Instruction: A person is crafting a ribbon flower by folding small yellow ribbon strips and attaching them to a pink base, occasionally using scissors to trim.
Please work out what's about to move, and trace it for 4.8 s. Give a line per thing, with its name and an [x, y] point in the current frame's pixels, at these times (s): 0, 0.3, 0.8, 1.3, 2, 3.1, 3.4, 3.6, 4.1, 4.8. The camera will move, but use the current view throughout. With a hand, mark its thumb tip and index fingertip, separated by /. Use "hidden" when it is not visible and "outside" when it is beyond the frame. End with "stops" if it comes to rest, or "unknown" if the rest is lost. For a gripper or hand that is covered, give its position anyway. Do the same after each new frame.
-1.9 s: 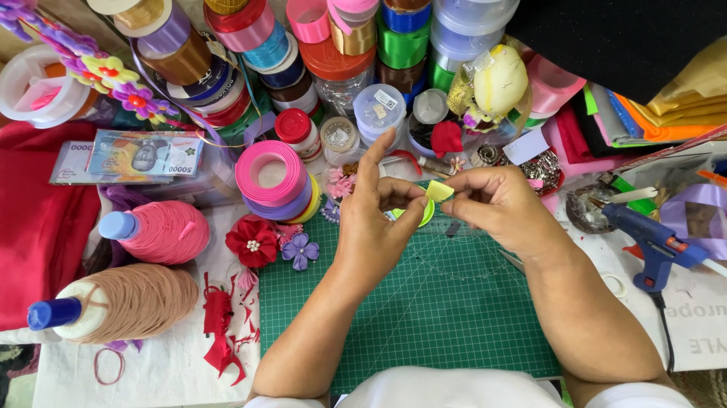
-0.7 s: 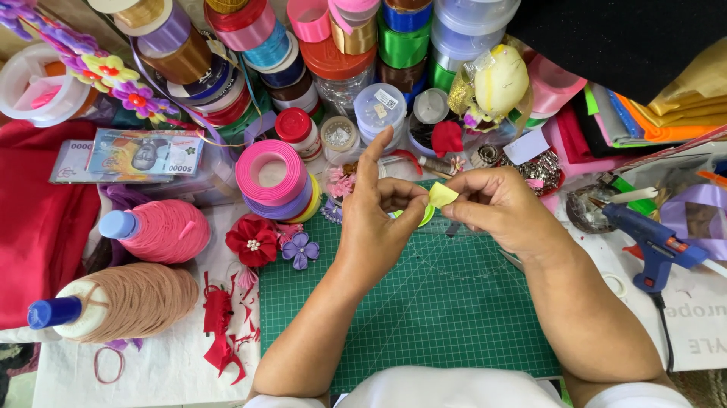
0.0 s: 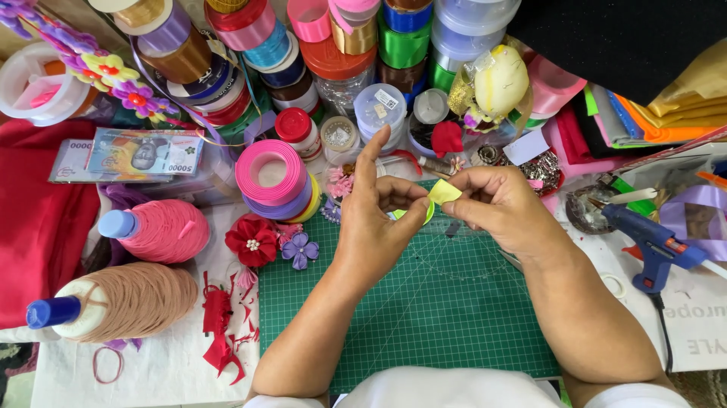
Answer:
small yellow ribbon strip: [443, 193] [443, 190] [444, 186] [443, 185] [445, 190] [452, 193] [453, 187] [453, 184] stops
left hand: [422, 203]/[383, 131] [423, 201]/[381, 131] [421, 197]/[380, 134] [425, 198]/[379, 131] [426, 197]/[376, 131] [438, 203]/[401, 140] [439, 200]/[388, 137] [443, 199]/[387, 137] [438, 193]/[375, 139] [448, 197]/[370, 140]
right hand: [446, 212]/[439, 196] [445, 210]/[437, 195] [444, 207]/[436, 188] [443, 205]/[436, 187] [444, 210]/[438, 191] [446, 209]/[449, 198] [446, 201]/[450, 195] [446, 199]/[451, 193] [449, 197]/[446, 197] [453, 196]/[448, 195]

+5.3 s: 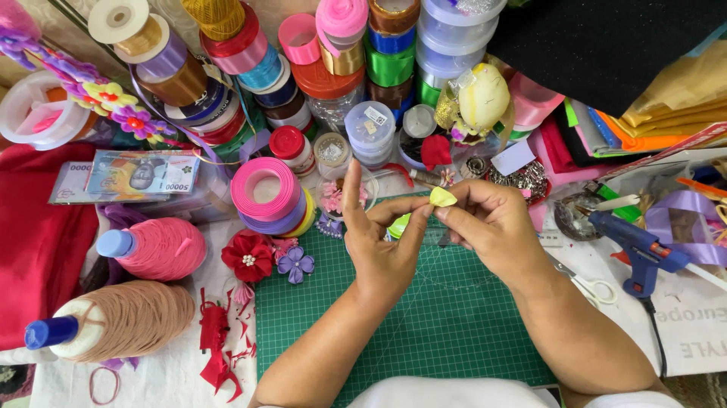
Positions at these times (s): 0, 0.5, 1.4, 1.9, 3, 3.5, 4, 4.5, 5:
small yellow ribbon strip: [442, 197] [444, 200] [447, 206] [419, 199] [436, 209] [454, 225] [447, 222] [482, 257] [434, 193]
sewing needle with thread: hidden hidden hidden hidden [452, 200] [469, 194] [641, 130] [583, 176] [523, 223]
left hand: [429, 206]/[351, 161] [430, 206]/[403, 189] [419, 213]/[444, 191] [421, 213]/[391, 151] [434, 222]/[391, 148] [450, 233]/[393, 151] [431, 220]/[393, 173] [456, 238]/[498, 221] [421, 197]/[414, 175]
right hand: [438, 212]/[435, 211] [442, 214]/[442, 214] [441, 209]/[440, 186] [446, 213]/[431, 197] [474, 190]/[446, 192] [490, 172]/[477, 180] [633, 133]/[628, 139] [646, 127]/[649, 140] [524, 223]/[518, 221]

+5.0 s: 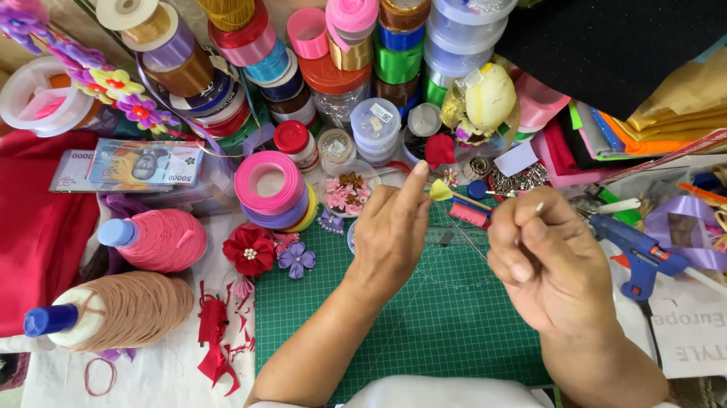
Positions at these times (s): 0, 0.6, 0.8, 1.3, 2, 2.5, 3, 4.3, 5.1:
small yellow ribbon strip: [440, 190] [454, 197] [456, 196] [429, 185] [422, 184] [427, 187] [422, 182] [425, 200] [428, 206]
left hand: [426, 194]/[421, 172] [429, 209]/[455, 193] [429, 213]/[451, 194] [410, 195]/[407, 177] [406, 190]/[379, 162] [410, 196]/[384, 168] [409, 194]/[346, 140] [440, 209]/[442, 198] [441, 209]/[434, 203]
right hand: [530, 222]/[525, 220] [443, 201]/[441, 199] [446, 199]/[439, 197] [423, 229]/[418, 230] [460, 206]/[440, 205] [436, 211]/[426, 199] [443, 208]/[431, 202] [509, 157]/[506, 149] [522, 113]/[512, 110]

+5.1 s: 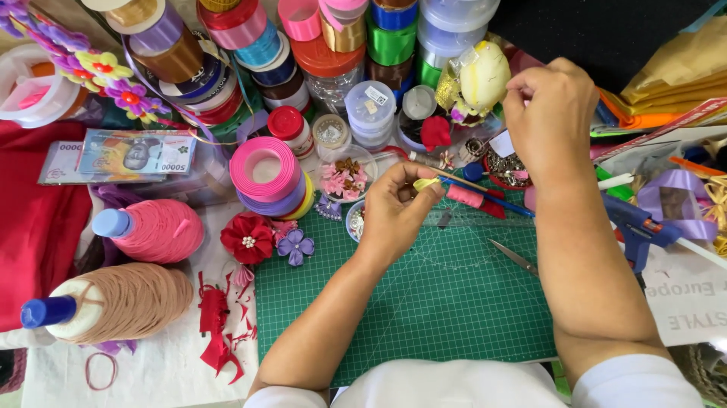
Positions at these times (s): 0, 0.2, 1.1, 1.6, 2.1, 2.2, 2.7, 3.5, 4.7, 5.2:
small yellow ribbon strip: [426, 184] [429, 186] [421, 177] [422, 175] [415, 173] [413, 171] [415, 173] [413, 173] [417, 176] [411, 170]
black-handled scissors: [523, 263] [523, 263] [549, 281] [485, 257] [457, 229] [457, 228] [454, 219] [456, 218] [456, 218] [483, 263]
left hand: [440, 185]/[433, 180] [436, 186]/[432, 181] [422, 175]/[414, 156] [421, 176]/[415, 157] [414, 173]/[406, 153] [413, 172]/[404, 152] [415, 173]/[405, 153] [413, 173]/[401, 151] [416, 175]/[404, 152] [413, 170]/[405, 154]
right hand: [517, 88]/[507, 85] [509, 85]/[502, 86] [574, 306]/[577, 285] [486, 291]/[494, 281] [454, 263]/[464, 258] [453, 262]/[464, 255] [452, 255]/[468, 248] [466, 249]/[482, 243] [465, 254]/[479, 249] [501, 286]/[517, 276]

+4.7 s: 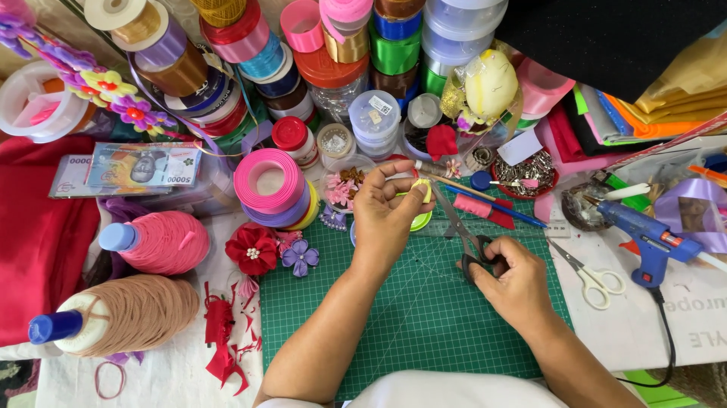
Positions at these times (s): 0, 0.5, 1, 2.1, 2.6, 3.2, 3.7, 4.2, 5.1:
small yellow ribbon strip: [423, 189] [417, 184] [436, 199] [443, 204] [448, 210] [449, 201] [450, 203] [468, 201] [584, 136]
black-handled scissors: [463, 231] [492, 277] [510, 299] stops
pink ribbon roll with green label: [267, 180] [267, 180] [267, 180] [267, 180] [267, 180] [267, 180] [267, 180] [267, 180] [273, 151]
left hand: [422, 189]/[410, 165] [418, 185]/[410, 167] [436, 196]/[420, 163] [449, 208]/[429, 165] [456, 213]/[440, 168] [446, 199]/[426, 163] [445, 198]/[435, 174] [451, 207]/[448, 199] [277, 170]/[236, 130]
right hand: [473, 267]/[488, 262] [511, 301]/[528, 290] [489, 230]/[484, 216] [451, 193]/[447, 188] [457, 191]/[461, 199] [482, 188]/[482, 172] [463, 210]/[459, 186] [482, 197]/[486, 197] [593, 150]/[582, 147]

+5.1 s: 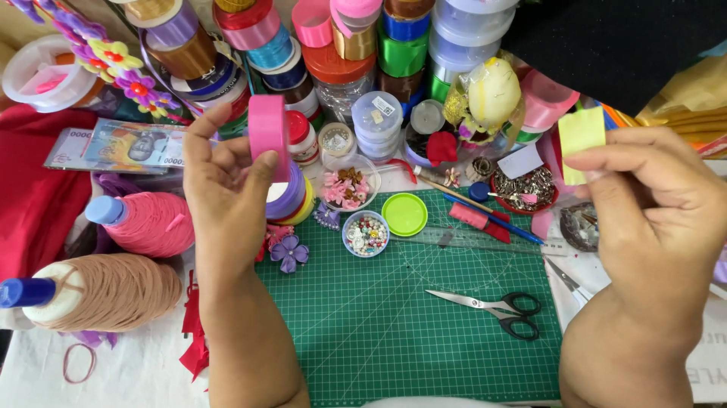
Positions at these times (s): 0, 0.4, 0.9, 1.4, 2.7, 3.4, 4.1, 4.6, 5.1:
small yellow ribbon strip: [582, 144] [493, 144] [455, 141] [485, 136] [493, 199] [551, 198] [511, 195] [432, 177] [434, 179]
pink ribbon roll with green label: [268, 138] [413, 177] [412, 206] [446, 193] [457, 225] [506, 282] [448, 232] [360, 182] [372, 180]
left hand: [270, 156]/[233, 112] [361, 172]/[380, 135] [370, 180]/[400, 154] [427, 238]/[423, 156] [483, 269]/[446, 169] [511, 287]/[493, 252] [461, 257]/[444, 195] [376, 208]/[357, 146] [385, 206]/[374, 150]
right hand: [590, 159]/[579, 155] [468, 229]/[482, 151] [418, 257]/[451, 155] [447, 239]/[477, 146] [485, 225]/[502, 227] [534, 222]/[550, 220] [501, 218]/[514, 220] [434, 197]/[437, 201] [436, 198]/[439, 203]

